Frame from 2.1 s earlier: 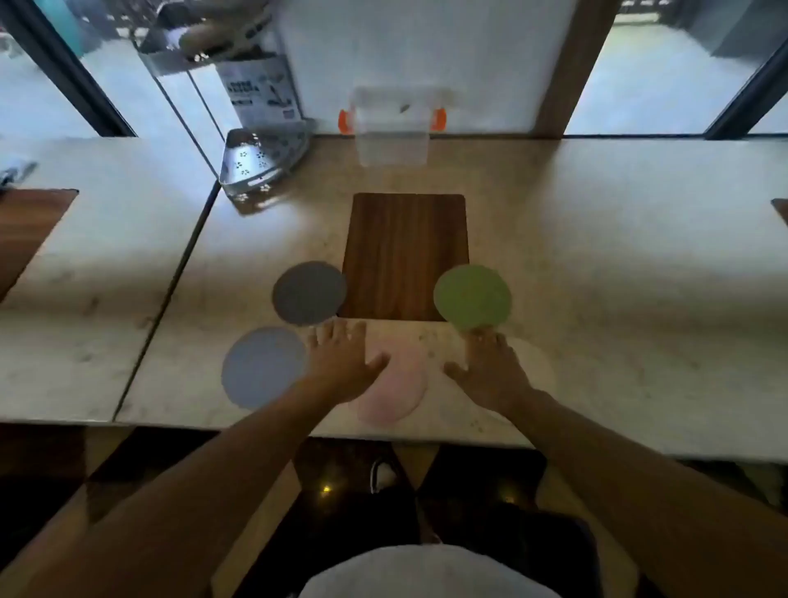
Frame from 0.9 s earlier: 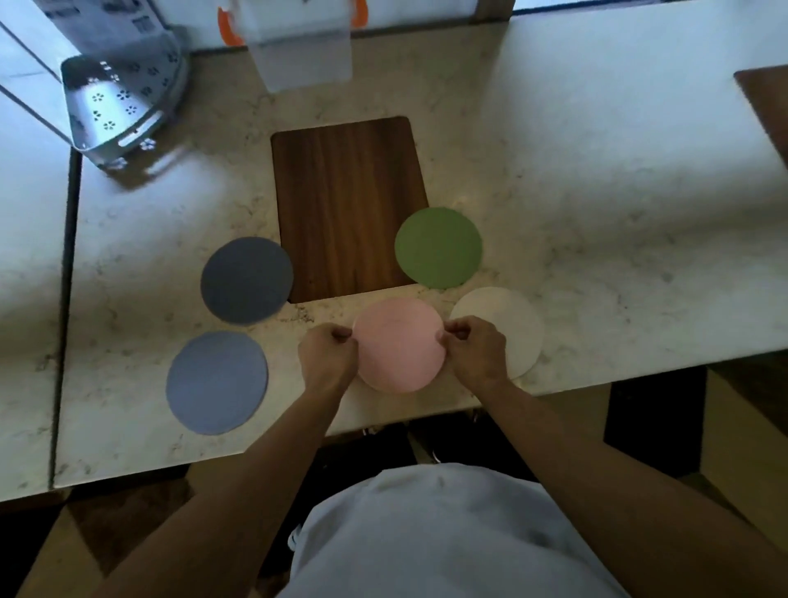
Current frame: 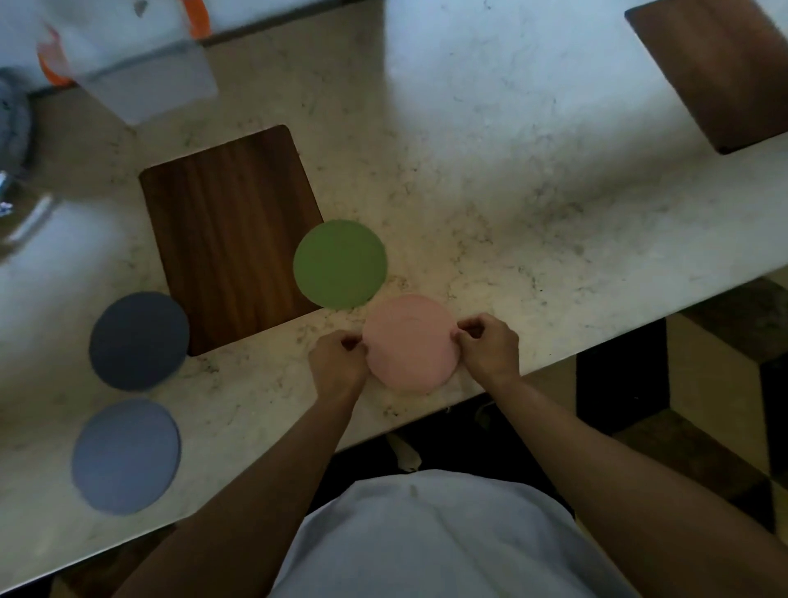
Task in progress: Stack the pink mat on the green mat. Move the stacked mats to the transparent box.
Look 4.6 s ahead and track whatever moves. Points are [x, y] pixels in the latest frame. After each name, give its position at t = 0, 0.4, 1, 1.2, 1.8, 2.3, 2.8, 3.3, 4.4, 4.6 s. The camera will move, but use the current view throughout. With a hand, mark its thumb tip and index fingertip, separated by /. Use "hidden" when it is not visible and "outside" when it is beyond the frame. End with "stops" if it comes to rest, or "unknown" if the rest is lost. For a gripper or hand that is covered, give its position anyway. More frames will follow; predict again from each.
pink round mat: [410, 343] [408, 343] [409, 346] [407, 344] [337, 265] [335, 260] [333, 259] [309, 264] [112, 345] [111, 345]
left hand: [366, 344]/[367, 337] [364, 343]/[368, 340] [367, 343]/[366, 345] [366, 340]/[362, 340] [294, 273]/[291, 267] [295, 273]/[295, 266] [297, 272]/[297, 274] [274, 275]/[271, 267] [82, 364]/[87, 354] [82, 363]/[94, 362]
right hand: [453, 330]/[457, 327] [453, 327]/[459, 326] [452, 332]/[451, 341] [448, 327]/[452, 329] [382, 243]/[381, 244] [380, 236]/[376, 237] [376, 239]/[380, 241] [344, 238]/[351, 241] [162, 304]/[172, 309] [162, 303]/[176, 303]

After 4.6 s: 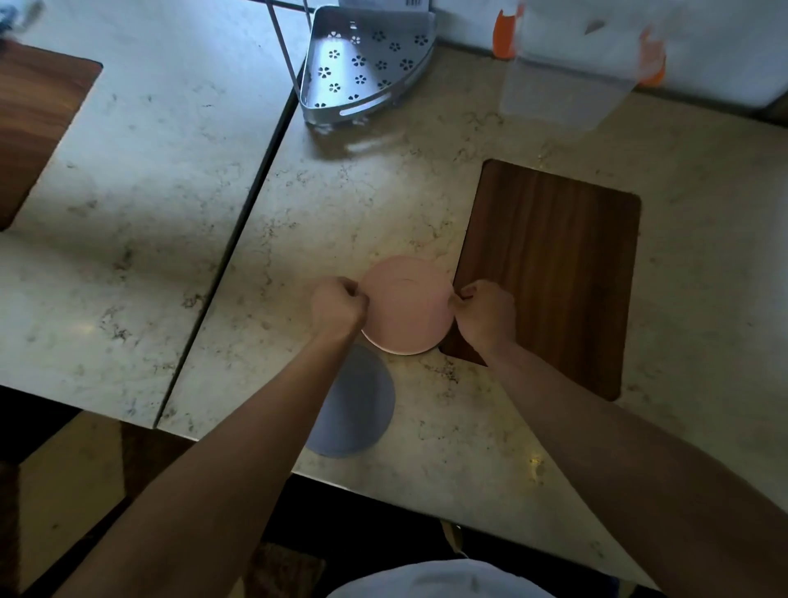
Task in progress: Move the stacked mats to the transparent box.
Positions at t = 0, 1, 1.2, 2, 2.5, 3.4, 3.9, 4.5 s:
pink round mat: [405, 305] [402, 306] [374, 324] [336, 395] [343, 396] [340, 401] [339, 399] [352, 394]
left hand: [363, 298]/[366, 300] [360, 298]/[357, 294] [328, 323]/[330, 321] [287, 401]/[288, 385] [294, 401]/[298, 395] [295, 405]/[283, 415] [304, 395]/[285, 404] [312, 373]/[308, 385]
right hand: [453, 291]/[458, 296] [442, 290]/[442, 291] [415, 309]/[419, 307] [379, 384]/[384, 382] [392, 386]/[391, 384] [391, 390]/[394, 396] [382, 389]/[396, 406] [399, 382]/[404, 396]

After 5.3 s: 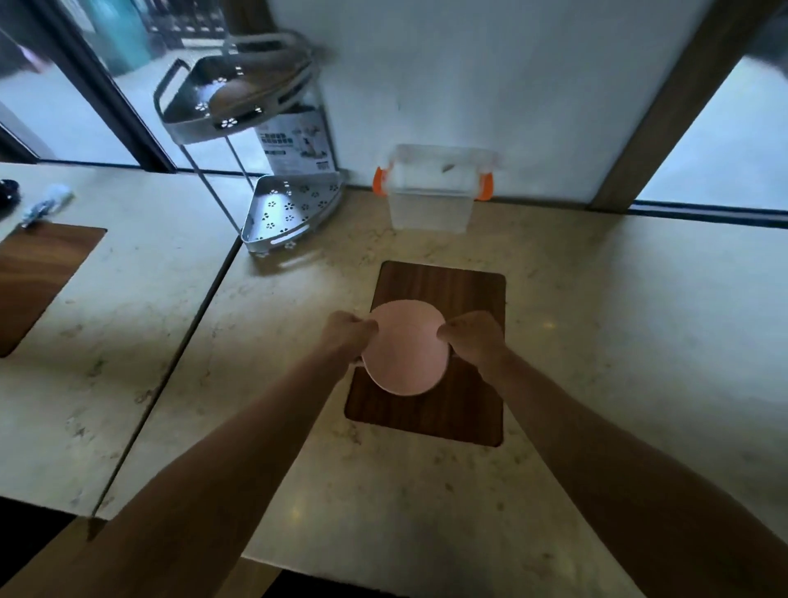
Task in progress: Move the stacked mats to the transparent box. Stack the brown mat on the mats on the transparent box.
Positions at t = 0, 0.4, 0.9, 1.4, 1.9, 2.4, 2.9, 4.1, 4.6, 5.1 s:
pink round mat: [405, 346] [429, 251] [423, 133] [432, 129] [430, 150] stops
left hand: [371, 325]/[371, 336] [398, 249]/[396, 251] [391, 152]/[392, 146] [404, 146]/[405, 141] [403, 161]/[402, 156] [405, 161]/[404, 155] [401, 156]/[397, 152] [247, 126]/[248, 115] [246, 108]/[236, 80] [248, 89]/[251, 82]
right hand: [442, 332]/[447, 345] [467, 248]/[470, 257] [467, 150]/[463, 146] [470, 150]/[470, 143] [462, 169]/[466, 162] [465, 167]/[469, 163] [467, 162]/[473, 157] [313, 112]/[332, 129] [271, 79]/[284, 106] [274, 77]/[274, 86]

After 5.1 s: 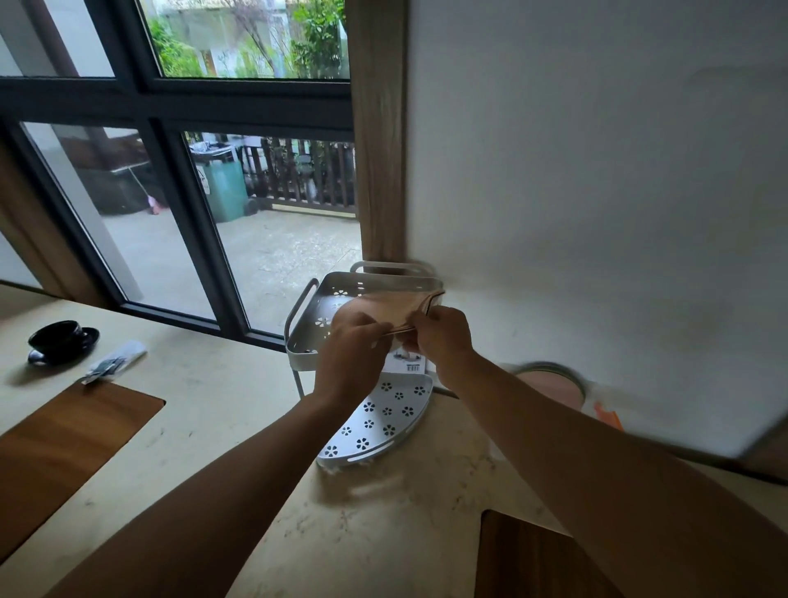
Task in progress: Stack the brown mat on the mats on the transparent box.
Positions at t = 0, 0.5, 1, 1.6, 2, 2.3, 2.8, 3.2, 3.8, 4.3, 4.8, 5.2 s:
brown round mats with hanging tabs: [384, 312] [432, 302] [534, 365] [563, 416] [558, 368] [551, 385] [536, 409] [538, 417] [537, 417] [539, 399] stops
left hand: [391, 334]/[394, 324] [442, 334]/[427, 313] [492, 346]/[490, 347] [533, 403]/[535, 393] [536, 351]/[539, 351] [531, 369]/[525, 372] [518, 393]/[514, 386] [524, 401]/[525, 384] [518, 395]/[517, 390] [522, 370]/[524, 368] [520, 369]/[518, 366] [518, 371]/[517, 367]
right hand: [413, 316]/[409, 322] [450, 286]/[442, 298] [581, 321]/[570, 336] [639, 386]/[635, 380] [617, 358]/[624, 353] [602, 379]/[604, 377] [578, 401]/[581, 394] [575, 405]/[579, 395] [573, 399]/[572, 386] [580, 385]/[583, 377] [575, 379]/[572, 366] [575, 382]/[578, 373]

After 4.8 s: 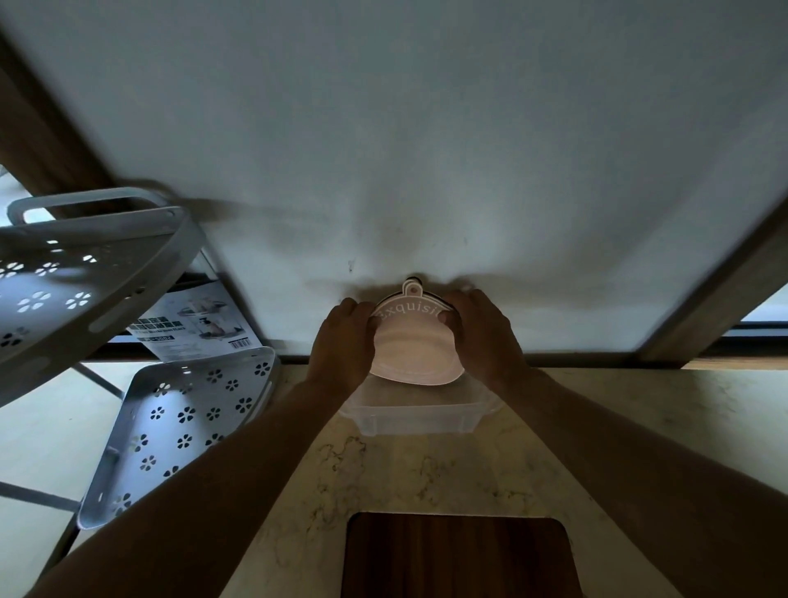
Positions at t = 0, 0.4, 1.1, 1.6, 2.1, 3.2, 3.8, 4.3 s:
left hand: [372, 315]/[373, 310] [371, 319]/[373, 311] [381, 336]/[372, 313] [375, 330]/[372, 317] [372, 331]/[373, 322] [370, 325]/[371, 314] stops
right hand: [445, 312]/[440, 294] [446, 317]/[450, 301] [448, 329]/[455, 311] [448, 332]/[458, 317] [448, 333]/[455, 325] [445, 322]/[449, 308] [445, 326]/[449, 305] [442, 328]/[452, 307]

